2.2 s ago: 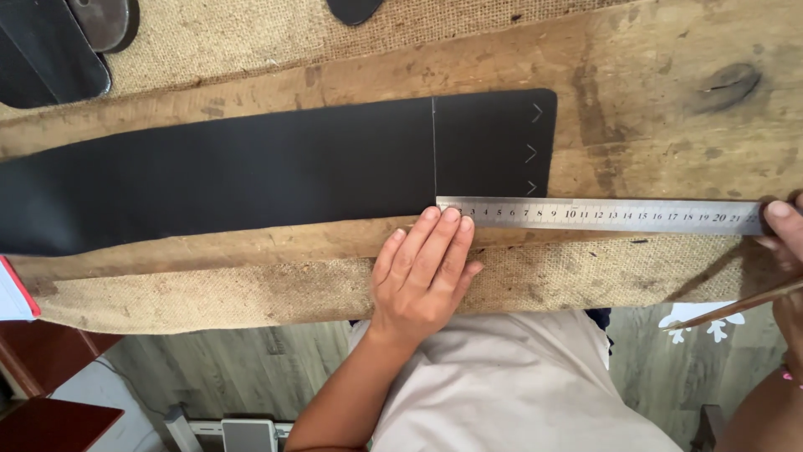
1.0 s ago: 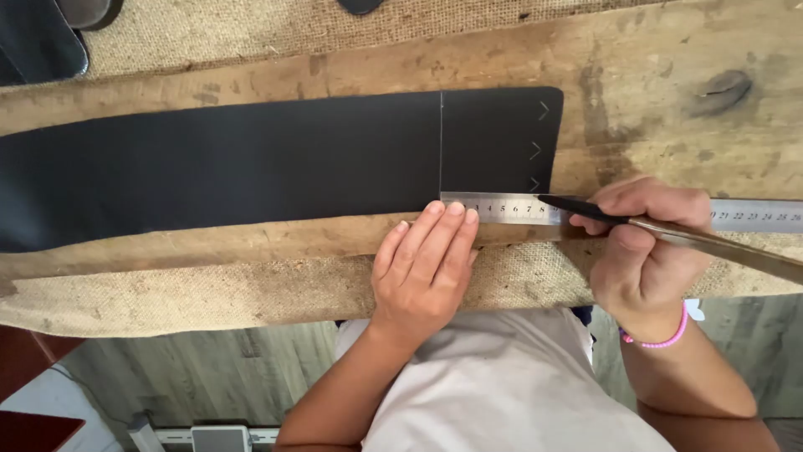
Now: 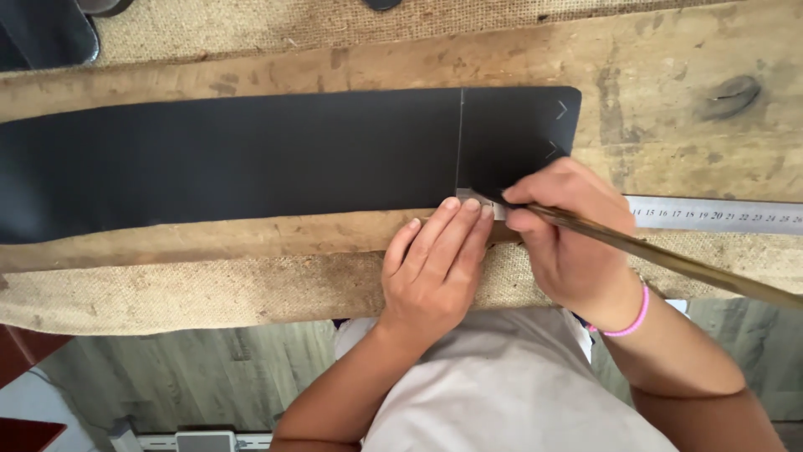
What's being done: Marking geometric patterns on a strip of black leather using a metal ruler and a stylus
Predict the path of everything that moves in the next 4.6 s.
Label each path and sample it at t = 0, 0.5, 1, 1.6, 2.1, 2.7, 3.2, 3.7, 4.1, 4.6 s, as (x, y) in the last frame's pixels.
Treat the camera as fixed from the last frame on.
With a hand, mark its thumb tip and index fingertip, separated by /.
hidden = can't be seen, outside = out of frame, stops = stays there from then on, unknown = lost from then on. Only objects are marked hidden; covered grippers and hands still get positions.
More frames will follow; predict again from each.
metal ruler: (659, 212) (667, 219) (665, 224) (668, 186) (665, 184) (674, 183) (670, 185) (663, 186) (659, 191) (676, 197)
black and gold stylus: (615, 240) (647, 235) (710, 229) (711, 200) (706, 200) (748, 208) (714, 199) (681, 214) (645, 206) (699, 201)
left hand: (481, 240)/(491, 214) (482, 239)/(490, 215) (489, 254)/(488, 217) (495, 239)/(475, 181) (492, 235)/(477, 184) (488, 233)/(479, 181) stops
right hand: (517, 217)/(518, 195) (566, 197)/(559, 186) (631, 238)/(680, 238) (634, 206)/(682, 199) (644, 198)/(670, 203) (695, 216)/(682, 177) (673, 195)/(626, 165) (603, 200)/(584, 163) (552, 197)/(536, 159) (631, 210)/(672, 205)

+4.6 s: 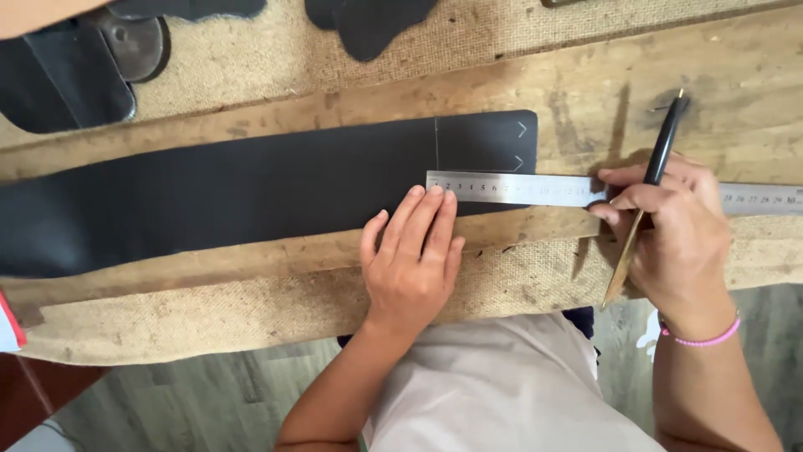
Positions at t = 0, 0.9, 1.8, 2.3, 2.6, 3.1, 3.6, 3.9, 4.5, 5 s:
metal ruler: (620, 193) (620, 147) (623, 144) (615, 143) (611, 143) (606, 151) (622, 146) (577, 103) (571, 103) (567, 106)
black and gold stylus: (645, 196) (656, 157) (686, 162) (652, 144) (634, 145) (589, 130) (634, 140) (582, 95) (580, 104) (581, 111)
left hand: (458, 237)/(454, 198) (477, 214)/(456, 166) (471, 211)/(455, 163) (469, 210)/(455, 164) (467, 208)/(455, 163) (467, 210)/(454, 165) (464, 208)/(451, 166) (439, 145)/(442, 116) (431, 133)/(439, 112) (430, 130)/(441, 111)
right hand: (590, 209)/(623, 202) (602, 159)/(628, 159) (680, 160)/(631, 136) (612, 134)/(573, 127) (576, 139)/(545, 124) (521, 120)/(492, 120) (577, 158)/(606, 149) (545, 111)/(566, 92) (535, 109)/(560, 96) (534, 111)/(560, 101)

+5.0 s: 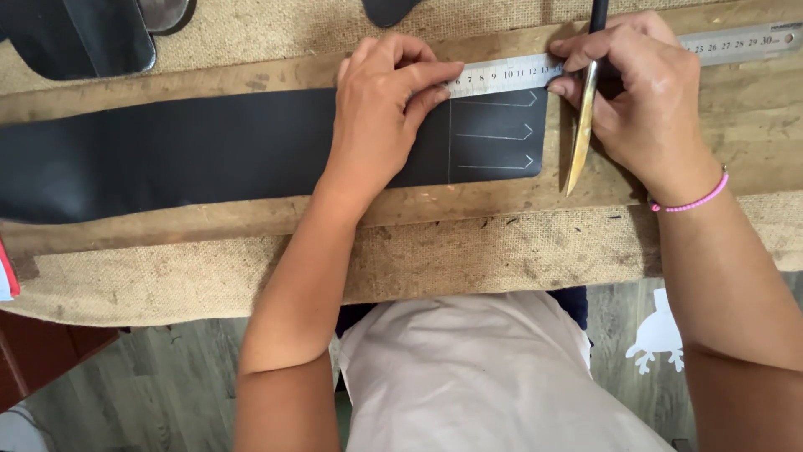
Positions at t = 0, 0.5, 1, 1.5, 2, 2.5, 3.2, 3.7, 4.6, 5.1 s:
metal ruler: (578, 67) (580, 69) (578, 68) (575, 67) (571, 67) (571, 67) (578, 60) (560, 102) (558, 106) (556, 107)
black and gold stylus: (591, 73) (591, 76) (592, 76) (672, 90) (661, 111) (560, 144) (633, 49) (612, 80) (614, 93) (614, 93)
left hand: (445, 89)/(457, 69) (447, 89)/(461, 73) (451, 91)/(465, 80) (453, 91)/(474, 79) (455, 88)/(478, 81) (452, 88)/(475, 79) (443, 90)/(460, 60) (460, 120)/(463, 108) (446, 117)/(459, 105) (452, 122)/(458, 104)
right hand: (545, 73)/(571, 63) (545, 75)/(569, 66) (548, 75)/(571, 64) (639, 91)/(603, 77) (605, 104)/(582, 92) (497, 141)/(487, 111) (587, 58)/(611, 57) (576, 99)/(587, 104) (565, 109)/(583, 112) (562, 113)/(586, 109)

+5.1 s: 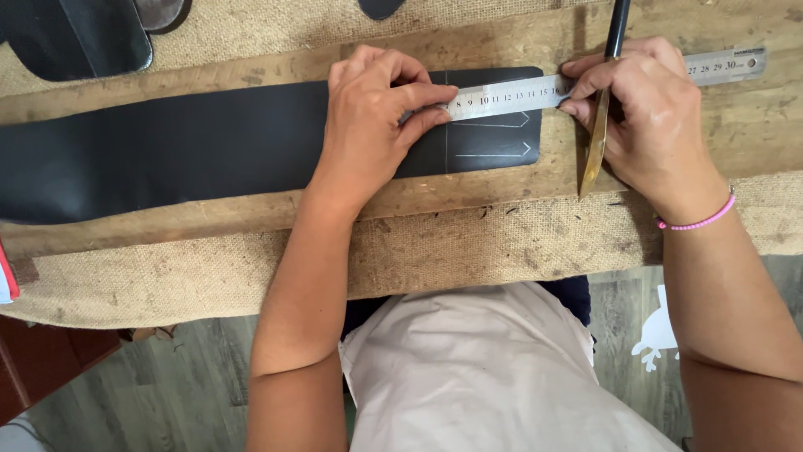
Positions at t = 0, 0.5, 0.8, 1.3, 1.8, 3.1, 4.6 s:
metal ruler: (551, 92) (550, 91) (549, 92) (548, 91) (547, 90) (551, 91) (533, 125)
black and gold stylus: (609, 75) (660, 140) (654, 143) (651, 123) (650, 113) (657, 54) (620, 106)
left hand: (448, 111)/(453, 92) (451, 115)/(454, 91) (452, 115)/(455, 90) (448, 109)/(454, 93) (447, 110)/(452, 95) (447, 112)/(453, 95) (451, 154)/(453, 129)
right hand: (558, 98)/(581, 93) (633, 131)/(592, 120) (618, 137)/(583, 126) (621, 118)/(584, 109) (620, 107)/(587, 105) (625, 77)/(636, 64) (571, 130)/(601, 122)

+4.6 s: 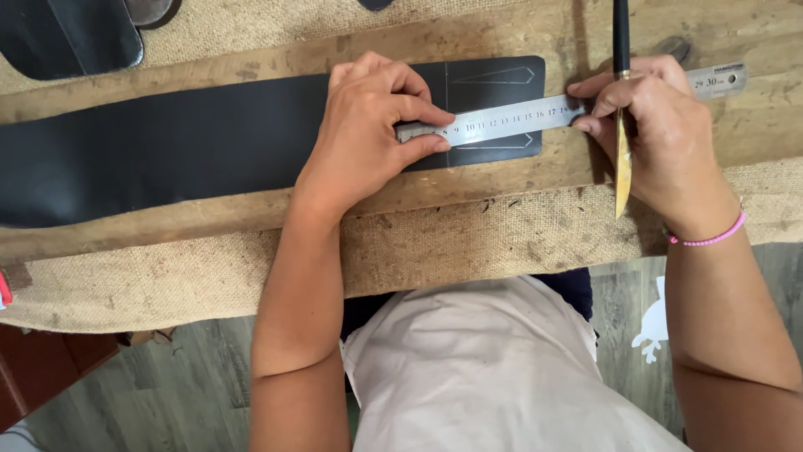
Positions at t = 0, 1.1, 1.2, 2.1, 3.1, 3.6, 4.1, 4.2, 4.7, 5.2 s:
black and gold stylus: (622, 94) (624, 95) (624, 95) (669, 130) (586, 158) (591, 83) (590, 81) (590, 80) (592, 84) (635, 118)
right hand: (573, 120)/(602, 112) (569, 119)/(606, 106) (570, 118)/(607, 104) (677, 121)/(633, 112) (555, 149)/(533, 141) (618, 94)/(608, 92) (559, 121)/(581, 101) (559, 119)/(580, 101) (560, 119)/(581, 100) (666, 137)/(623, 121)

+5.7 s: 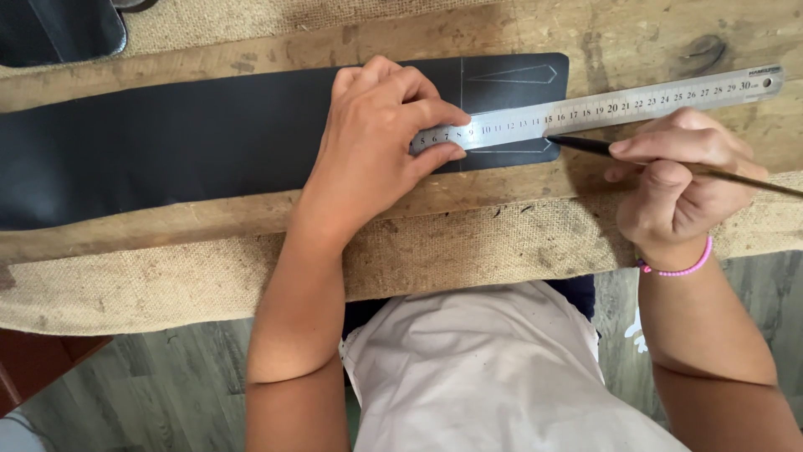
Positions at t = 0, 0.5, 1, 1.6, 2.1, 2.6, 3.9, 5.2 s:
metal ruler: (555, 118) (556, 116) (587, 102) (574, 114) (576, 118) (600, 110) (588, 169) (622, 209)
black and gold stylus: (678, 164) (732, 139) outside outside stops
left hand: (461, 154)/(462, 118) (461, 147)/(459, 117) (462, 127)/(456, 104) (423, 78)/(429, 68) (440, 92)/(437, 73) (489, 120)/(482, 93) (474, 210)/(482, 195) (517, 284)/(512, 230)
right hand: (668, 166)/(627, 151) (734, 147)/(710, 125) outside outside outside outside (664, 188)/(684, 153) (603, 228)/(597, 208)

